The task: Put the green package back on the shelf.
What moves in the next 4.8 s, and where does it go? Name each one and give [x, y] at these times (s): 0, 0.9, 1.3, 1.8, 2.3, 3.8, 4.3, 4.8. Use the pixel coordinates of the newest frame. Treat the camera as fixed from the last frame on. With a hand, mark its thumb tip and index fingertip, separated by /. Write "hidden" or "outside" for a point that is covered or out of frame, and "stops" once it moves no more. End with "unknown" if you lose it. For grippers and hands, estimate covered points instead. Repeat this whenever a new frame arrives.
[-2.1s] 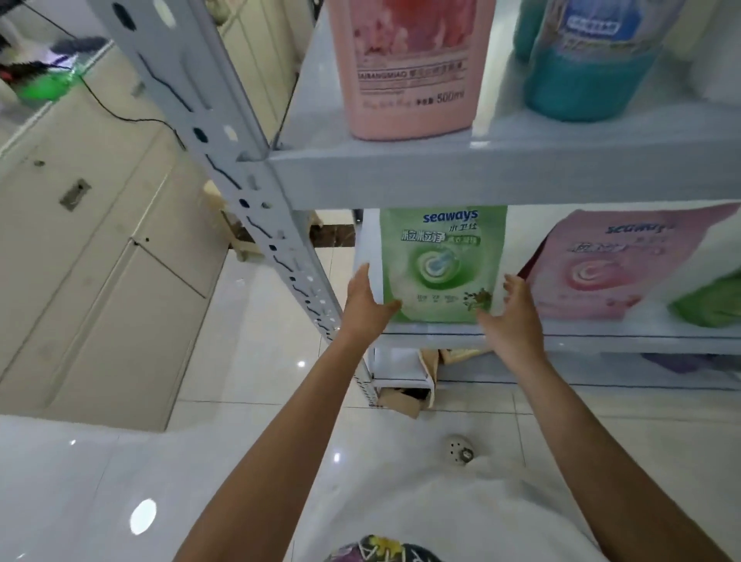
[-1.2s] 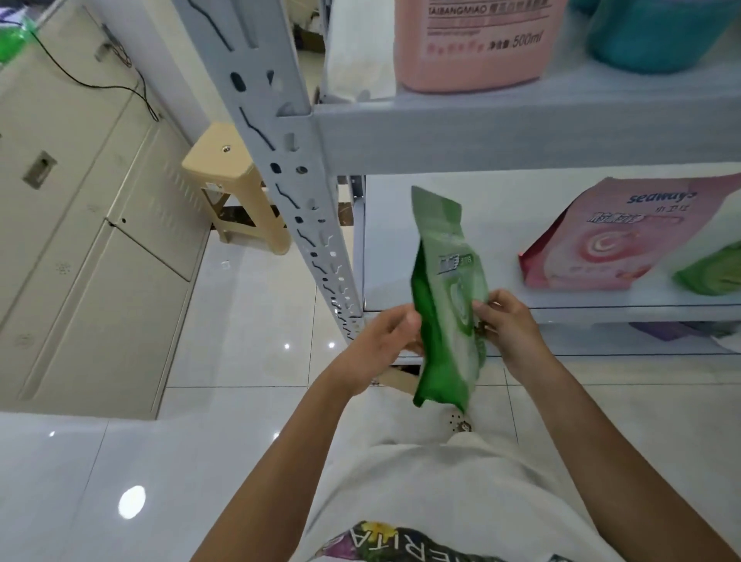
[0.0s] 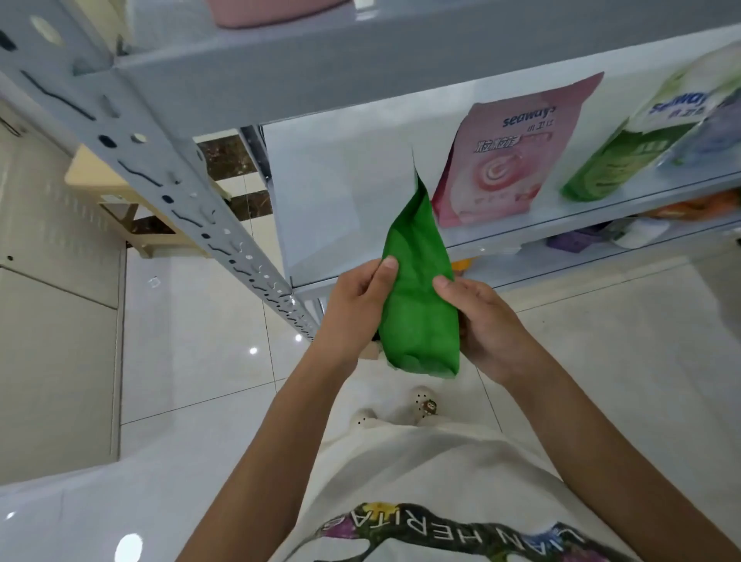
green Seaways laundry pod pouch: [418, 287] [438, 269] [449, 294] [452, 284] [451, 285] [442, 293] [427, 278] [396, 237]
left hand: [395, 253]/[394, 292] [409, 275]/[396, 309] [438, 219]/[401, 289] [447, 276]/[409, 320] [414, 260]/[415, 299] [358, 257]/[374, 255] [399, 301]/[372, 249] [353, 250]/[347, 227]
right hand: [417, 272]/[406, 300] [454, 262]/[473, 275] [456, 235]/[470, 274] [466, 177]/[463, 224] [444, 238]/[432, 243] [448, 194]/[419, 211] [469, 235]/[421, 228] [451, 247]/[437, 222]

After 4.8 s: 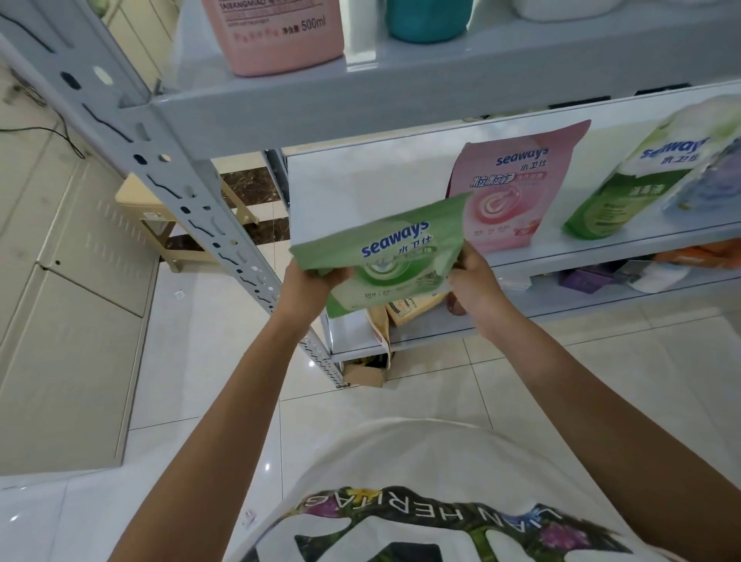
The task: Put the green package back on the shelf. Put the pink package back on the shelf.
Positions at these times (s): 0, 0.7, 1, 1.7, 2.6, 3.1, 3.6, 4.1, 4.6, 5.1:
green Seaways laundry pod pouch: [388, 258] [368, 214] [363, 214] stops
pink Seaways laundry pod pouch: [507, 189] [507, 189] [507, 189] [507, 189] [545, 195] [570, 253] [579, 341] [633, 372] outside [708, 299]
left hand: [349, 268]/[345, 247] [356, 277]/[327, 255] [351, 283]/[329, 261] [373, 330]/[344, 284] [378, 339]/[357, 285] [527, 359]/[504, 289] [529, 389]/[525, 365] [530, 354]/[525, 368] [656, 322]/[657, 331] [576, 301]/[533, 309]
right hand: [442, 271]/[429, 247] [413, 278]/[412, 238] [415, 275]/[410, 232] [510, 250]/[540, 231] [528, 257]/[543, 254] [534, 307]/[551, 317] [523, 368]/[535, 388] [538, 349]/[566, 351] [662, 334]/[700, 331] [677, 293]/[679, 252]

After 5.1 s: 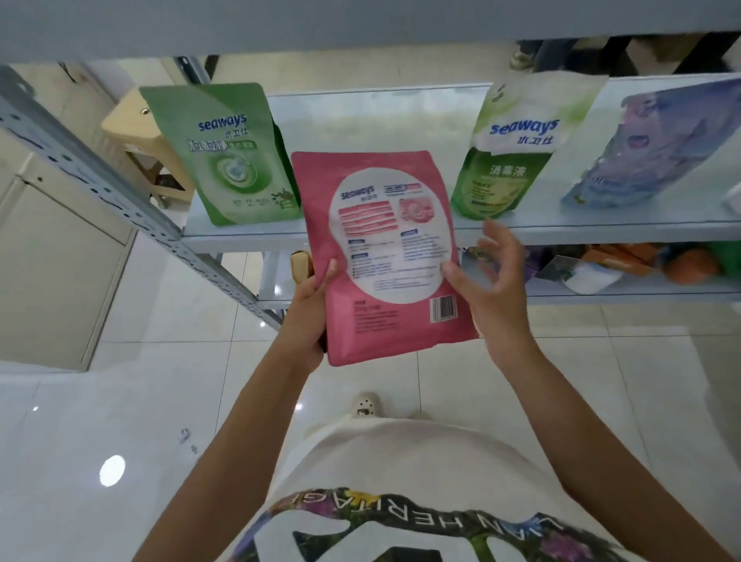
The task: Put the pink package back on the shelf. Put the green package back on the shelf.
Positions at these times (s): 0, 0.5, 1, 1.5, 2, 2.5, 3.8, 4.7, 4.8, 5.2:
pink Seaways laundry pod pouch: [384, 255] [409, 211] [404, 204] [441, 180] [408, 193] [388, 194] [374, 170] [370, 157] stops
left hand: [350, 256]/[346, 266] [381, 251]/[370, 238] [381, 255]/[366, 232] [392, 192]/[399, 222] [340, 207]/[361, 218] [363, 244]/[358, 213] [335, 213]/[328, 207] [383, 275]/[386, 223] [414, 273]/[421, 222] [465, 267]/[454, 217]
right hand: [437, 262]/[471, 228] [426, 279]/[426, 253] [455, 212]/[437, 224] [405, 217]/[399, 231] [429, 234]/[429, 194] [408, 230]/[430, 196] [408, 212]/[414, 196] [497, 236]/[511, 212] [511, 224]/[539, 194] [494, 203]/[500, 168]

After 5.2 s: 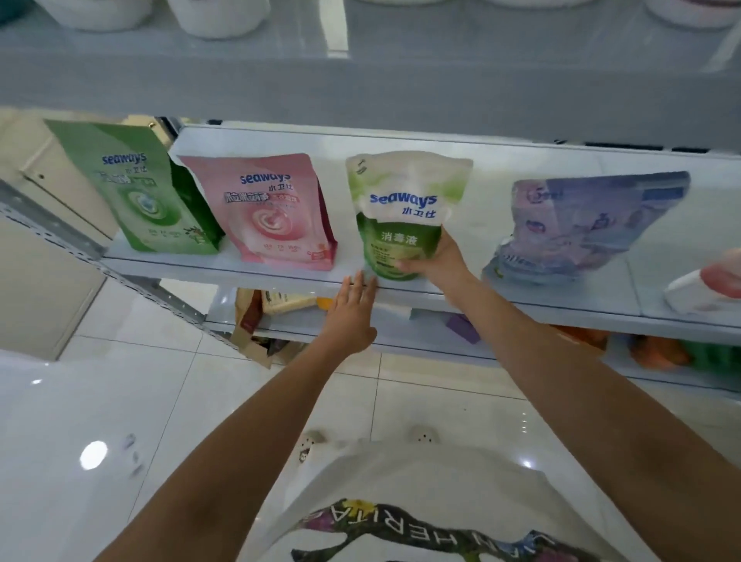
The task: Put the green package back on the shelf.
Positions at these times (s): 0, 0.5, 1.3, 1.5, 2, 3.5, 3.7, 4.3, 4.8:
green and white Seaways disinfectant pouch: [404, 213] [399, 265] [381, 251] [368, 244] [340, 256] [350, 259] [324, 271] [347, 273] [399, 294]
left hand: [372, 327]/[368, 273] [392, 278]/[382, 257] [357, 212]/[385, 242] [355, 206]/[383, 235] [380, 256]/[390, 255] [359, 177]/[367, 227] unknown
right hand: [392, 268]/[411, 231] [398, 310]/[403, 285] [393, 331]/[398, 306] [349, 329]/[379, 291] [369, 321]/[372, 301] [360, 333]/[358, 287] [375, 339]/[395, 259] [406, 329]/[419, 306] [487, 275]/[483, 286]

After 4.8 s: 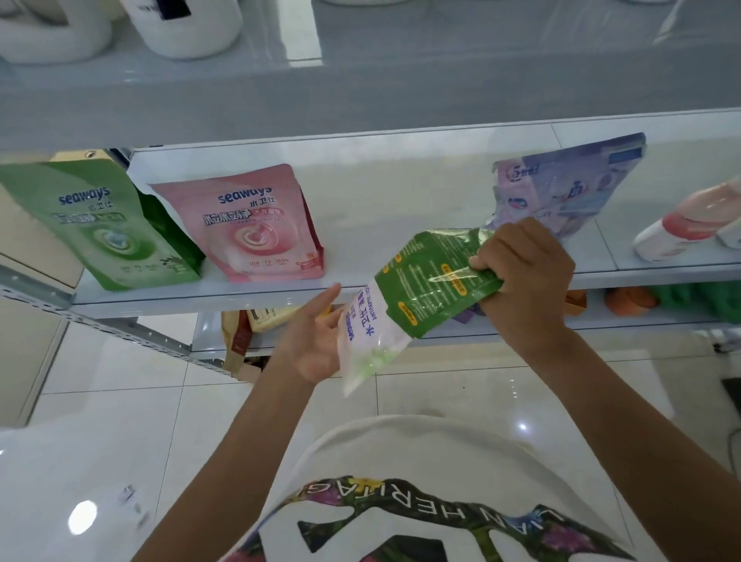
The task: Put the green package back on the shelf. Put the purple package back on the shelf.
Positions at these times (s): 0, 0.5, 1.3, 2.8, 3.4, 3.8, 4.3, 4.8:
green and white Seaways disinfectant pouch: [417, 290] [394, 284] [387, 260] [402, 207] stops
purple Bofon laundry pod pouch: [562, 189] [562, 189] [562, 189] [562, 189] [562, 189] [562, 189] [587, 201] [616, 229]
left hand: [353, 288]/[370, 297] [348, 306]/[356, 276] [326, 249]/[341, 243] [392, 242]/[378, 218] [381, 283]/[366, 271] [420, 321]/[411, 276] [512, 320]/[496, 268] [536, 292]/[496, 258]
right hand: [488, 257]/[488, 268] [449, 265]/[485, 218] [452, 278]/[448, 258] [415, 249]/[418, 234] [438, 279]/[448, 254] [522, 284]/[551, 258] [556, 247]/[566, 221] [569, 267]/[564, 249]

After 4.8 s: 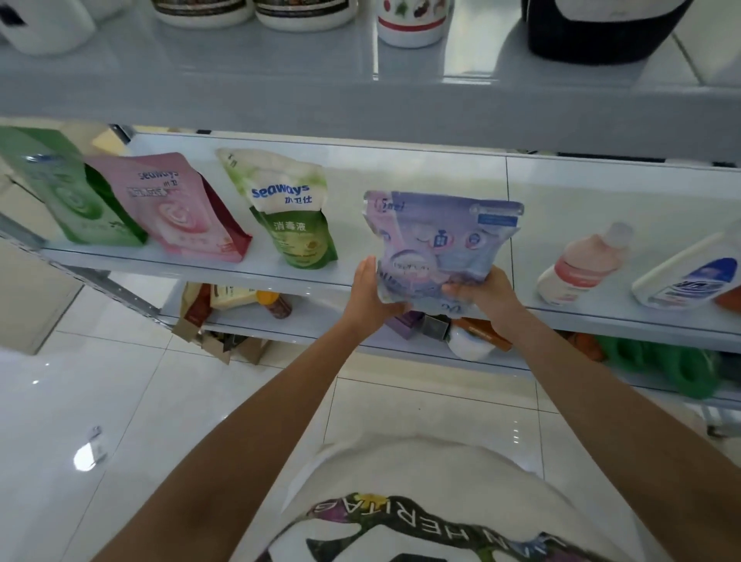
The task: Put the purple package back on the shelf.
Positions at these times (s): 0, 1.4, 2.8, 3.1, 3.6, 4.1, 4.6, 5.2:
purple Bofon laundry pod pouch: [438, 251] [436, 297] [436, 253] [451, 256] [416, 276] [451, 253] [416, 242] [431, 218]
left hand: [410, 308]/[386, 270] [417, 275]/[403, 273] [408, 291]/[407, 281] [402, 281]/[371, 263] [403, 243]/[399, 245] [504, 299]/[458, 247] [407, 244]/[405, 224] [410, 271]/[401, 233]
right hand: [443, 289]/[451, 273] [458, 289]/[448, 293] [468, 261]/[444, 259] [464, 264]/[459, 262] [423, 311]/[425, 267] [443, 284]/[450, 276] [444, 290]/[513, 233] [445, 269]/[457, 252]

